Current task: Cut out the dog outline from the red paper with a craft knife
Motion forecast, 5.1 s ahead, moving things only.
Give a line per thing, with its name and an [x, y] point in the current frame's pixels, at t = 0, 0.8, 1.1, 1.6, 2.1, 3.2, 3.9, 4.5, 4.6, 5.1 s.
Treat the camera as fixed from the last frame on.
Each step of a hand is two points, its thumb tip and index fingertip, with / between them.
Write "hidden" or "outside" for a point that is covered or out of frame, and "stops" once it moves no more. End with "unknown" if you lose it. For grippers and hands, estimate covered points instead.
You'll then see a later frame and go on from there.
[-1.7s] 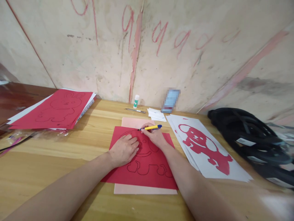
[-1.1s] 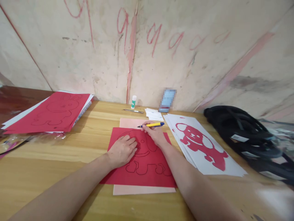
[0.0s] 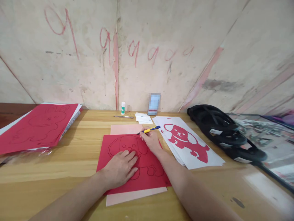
yellow and blue craft knife: [149, 130] [147, 133] [147, 133] [147, 133] [146, 133] [146, 133] [145, 133] [144, 133] [143, 132] [140, 128]
left hand: [137, 167]/[138, 157] [134, 162]/[135, 154] [134, 162]/[134, 154] [134, 163]/[134, 155] [128, 153]/[126, 152] stops
right hand: [140, 133]/[141, 133] [139, 135]/[141, 136] [139, 136]/[140, 136] [139, 136]/[140, 136] [139, 135]/[139, 136] [138, 136]/[138, 136] [137, 136]/[138, 136] [137, 136]/[137, 136] stops

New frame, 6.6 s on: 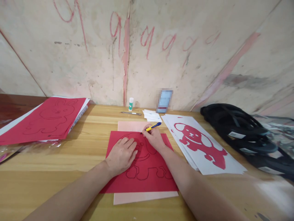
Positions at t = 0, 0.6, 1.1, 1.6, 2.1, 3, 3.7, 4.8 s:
left hand: [136, 150]/[138, 145] [137, 152]/[137, 149] stops

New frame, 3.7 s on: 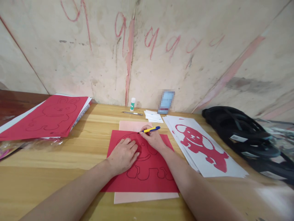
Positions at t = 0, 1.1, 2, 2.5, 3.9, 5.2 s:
yellow and blue craft knife: [149, 130] [148, 130] [162, 123] [180, 126] [161, 130] [159, 131]
left hand: [139, 153]/[137, 151] [139, 152]/[137, 151] [125, 138]/[125, 134] [121, 147]/[122, 142] [141, 152]/[143, 146] [141, 153]/[143, 146]
right hand: [141, 132]/[142, 133] [140, 133]/[141, 133] [154, 121]/[152, 121] [171, 120]/[165, 121] [153, 132]/[152, 135] [151, 133]/[151, 136]

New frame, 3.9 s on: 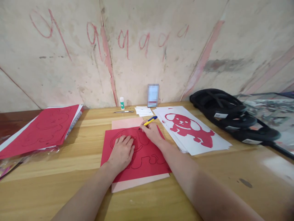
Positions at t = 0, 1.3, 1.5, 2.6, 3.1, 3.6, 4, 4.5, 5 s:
left hand: [133, 145]/[135, 140] [133, 146]/[135, 140] [133, 146]/[135, 140] [122, 139]/[122, 136] stops

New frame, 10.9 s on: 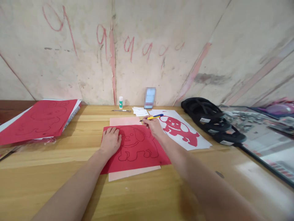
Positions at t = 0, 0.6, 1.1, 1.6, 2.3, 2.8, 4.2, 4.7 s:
yellow and blue craft knife: [152, 117] [154, 123] [152, 123] stops
right hand: [144, 119]/[145, 119] [146, 127]/[147, 128] [146, 128]/[145, 129] stops

